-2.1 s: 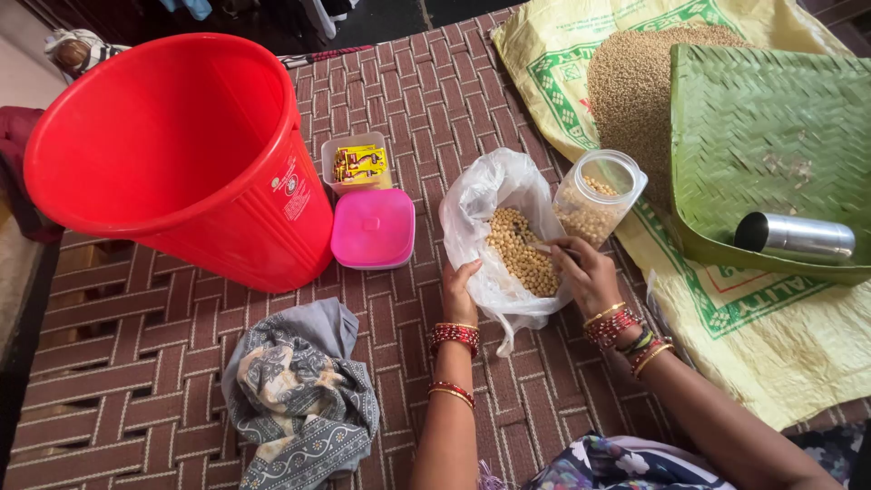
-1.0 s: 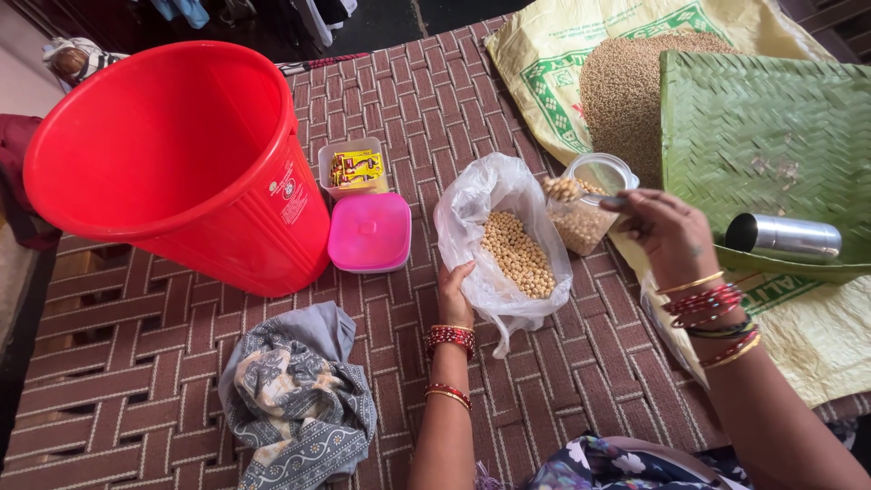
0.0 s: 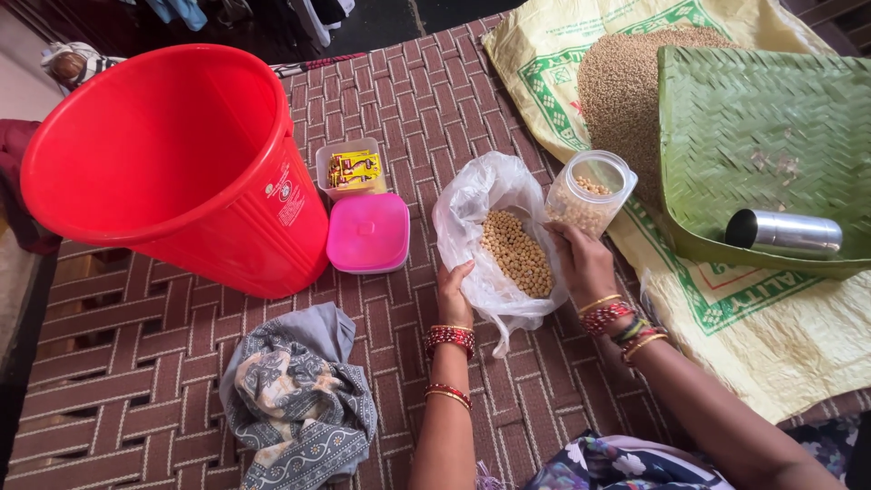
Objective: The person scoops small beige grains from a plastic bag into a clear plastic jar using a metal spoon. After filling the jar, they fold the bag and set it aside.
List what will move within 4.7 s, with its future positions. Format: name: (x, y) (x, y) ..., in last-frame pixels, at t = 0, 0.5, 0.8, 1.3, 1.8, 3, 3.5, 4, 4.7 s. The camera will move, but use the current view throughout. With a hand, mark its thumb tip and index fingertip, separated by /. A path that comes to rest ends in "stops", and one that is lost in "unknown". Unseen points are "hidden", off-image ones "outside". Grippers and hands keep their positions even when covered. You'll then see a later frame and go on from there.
metal spoon: (539, 222) (528, 243) (527, 245) (539, 238) (595, 185) (534, 237) (537, 253) (546, 235) (572, 215)
right hand: (553, 236)/(550, 225) (545, 242)/(536, 240) (553, 242)/(539, 242) (576, 231)/(560, 229) (648, 189)/(628, 182) (555, 252)/(553, 238) (563, 252)/(547, 250) (587, 237)/(571, 231) (616, 220)/(599, 212)

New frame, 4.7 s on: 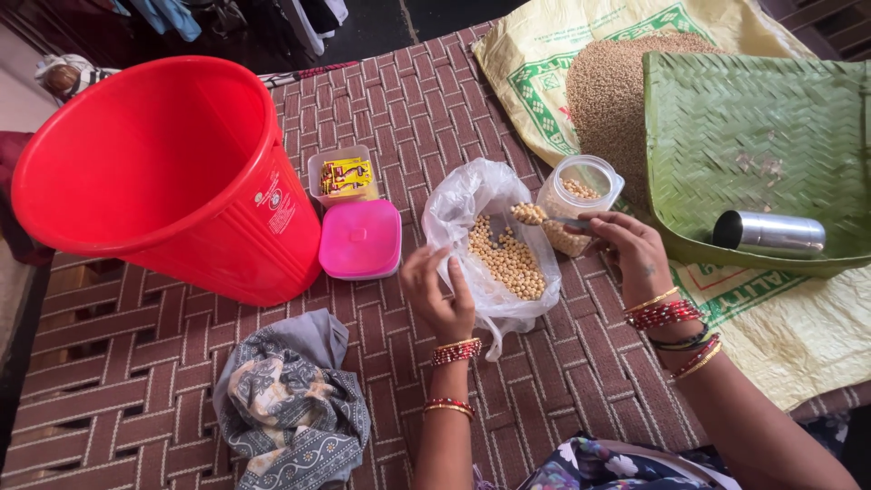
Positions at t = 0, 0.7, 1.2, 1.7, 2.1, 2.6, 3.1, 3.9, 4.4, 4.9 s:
metal spoon: (558, 220) (547, 236) (547, 236) (592, 198) (616, 180) (544, 240) (535, 260) (541, 248) (582, 197) (614, 174)
left hand: (455, 259)/(443, 245) (495, 210)/(487, 208) (464, 209)/(458, 207) (401, 268)/(397, 271) (418, 256)/(425, 264) (469, 264)/(457, 268) (453, 260)/(458, 251) (462, 264)/(459, 254) stops
right hand: (601, 225)/(585, 218) (591, 236)/(573, 232) (589, 236)/(573, 232) (637, 209)/(622, 200) (638, 199)/(635, 191) (559, 257)/(556, 245) (553, 260)/(542, 256) (570, 245)/(554, 241) (629, 204)/(612, 200) (642, 195)/(642, 184)

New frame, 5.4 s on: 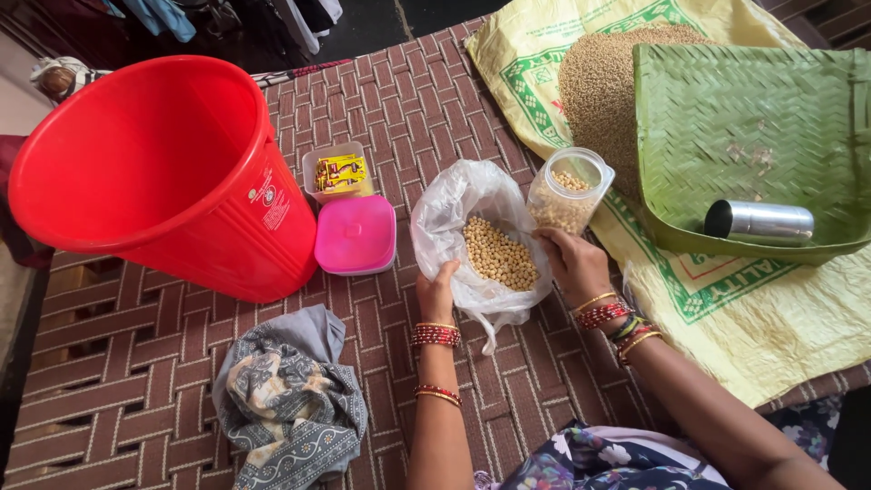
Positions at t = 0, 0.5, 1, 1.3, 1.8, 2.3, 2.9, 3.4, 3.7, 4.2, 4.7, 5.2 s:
metal spoon: (528, 233) (523, 261) (526, 251) (534, 233) (583, 180) (601, 168) (531, 246) (524, 267) (526, 261) (554, 214) (604, 171) (549, 222)
left hand: (453, 261)/(448, 248) (453, 261)/(449, 247) (455, 260)/(452, 249) (453, 257)/(451, 247) (453, 255)/(453, 248) (451, 254)/(451, 247) (462, 256)/(461, 244) (454, 255)/(451, 244) (452, 255)/(450, 244) (453, 255)/(451, 243) (438, 250)/(433, 237) (403, 263)/(411, 250)
right hand: (543, 244)/(539, 235) (536, 255)/(525, 254) (553, 246)/(540, 245) (569, 227)/(556, 227) (633, 178)/(615, 175) (629, 181)/(627, 179) (552, 255)/(550, 245) (549, 263)/(536, 261) (557, 254)/(542, 254) (598, 214)/(584, 211) (640, 177)/(631, 169) (573, 241)/(569, 234)

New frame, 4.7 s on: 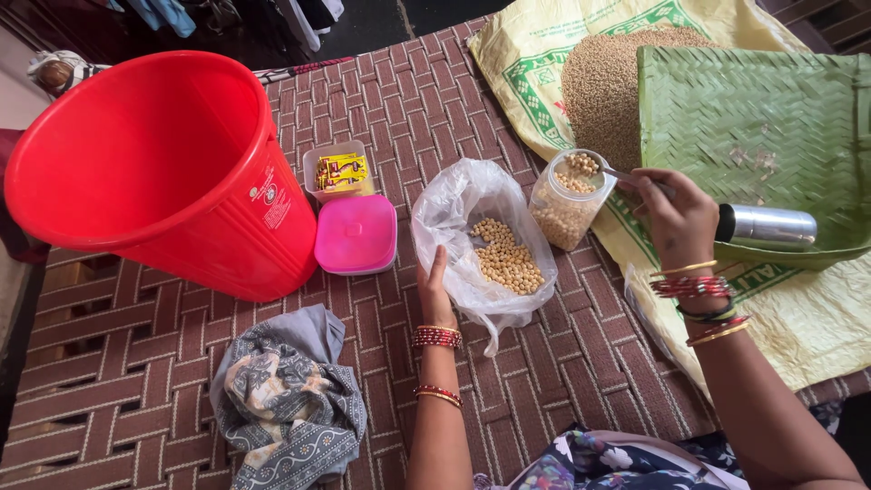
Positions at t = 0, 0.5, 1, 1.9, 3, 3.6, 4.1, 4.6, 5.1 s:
metal spoon: (608, 171) (552, 222) (531, 255) (532, 280) (528, 254) (508, 287) (516, 272) stops
left hand: (439, 249)/(435, 236) (404, 262)/(412, 249) (540, 383)/(546, 346) (582, 419)/(526, 352) (462, 252)/(462, 247) (451, 259)/(454, 271) (473, 274)/(465, 256) stops
right hand: (644, 178)/(635, 171) (576, 242)/(571, 235) (554, 270)/(548, 257) (556, 276)/(553, 272) (557, 271)/(552, 260) (541, 294)/(524, 292) (551, 286)/(538, 278) (547, 287)/(536, 283) (544, 284)/(536, 280)

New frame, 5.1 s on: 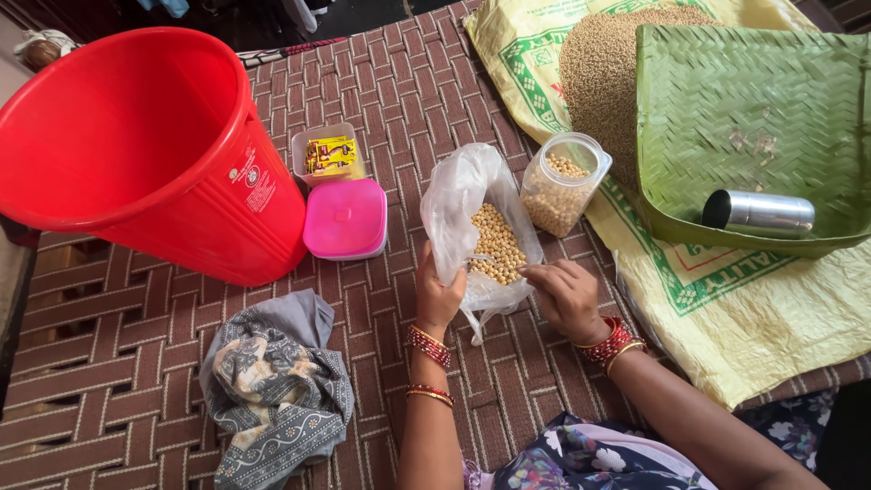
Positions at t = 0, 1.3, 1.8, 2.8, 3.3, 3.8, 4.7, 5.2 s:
metal spoon: (504, 265) (505, 260) (529, 246) (518, 261) (520, 220) (517, 249) (523, 220) (588, 161)
left hand: (461, 266)/(455, 239) (441, 254)/(439, 260) (467, 267)/(466, 254) (469, 283)/(461, 252) (458, 260)/(454, 252) (449, 252)/(446, 230) stops
right hand: (531, 275)/(524, 270) (537, 268)/(532, 264) (566, 254)/(561, 248) (547, 257)/(545, 259) (541, 229)/(542, 225) (536, 241)/(528, 246) (563, 215)/(552, 216) (632, 159)/(622, 160)

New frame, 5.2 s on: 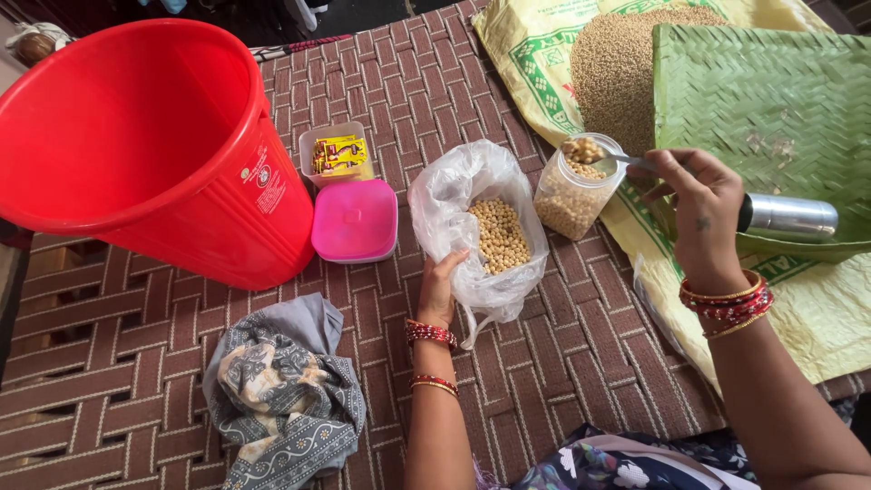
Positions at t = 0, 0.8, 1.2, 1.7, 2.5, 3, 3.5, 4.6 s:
metal spoon: (614, 158) (525, 212) (528, 237) (529, 244) (578, 177) (607, 158) (533, 221) (529, 237)
right hand: (661, 156)/(649, 157) (542, 229)/(541, 217) (546, 237)/(539, 236) (556, 235)/(542, 237) (626, 178)/(611, 178) (639, 177)/(635, 171) (549, 235)/(546, 226) (561, 231)/(547, 233)

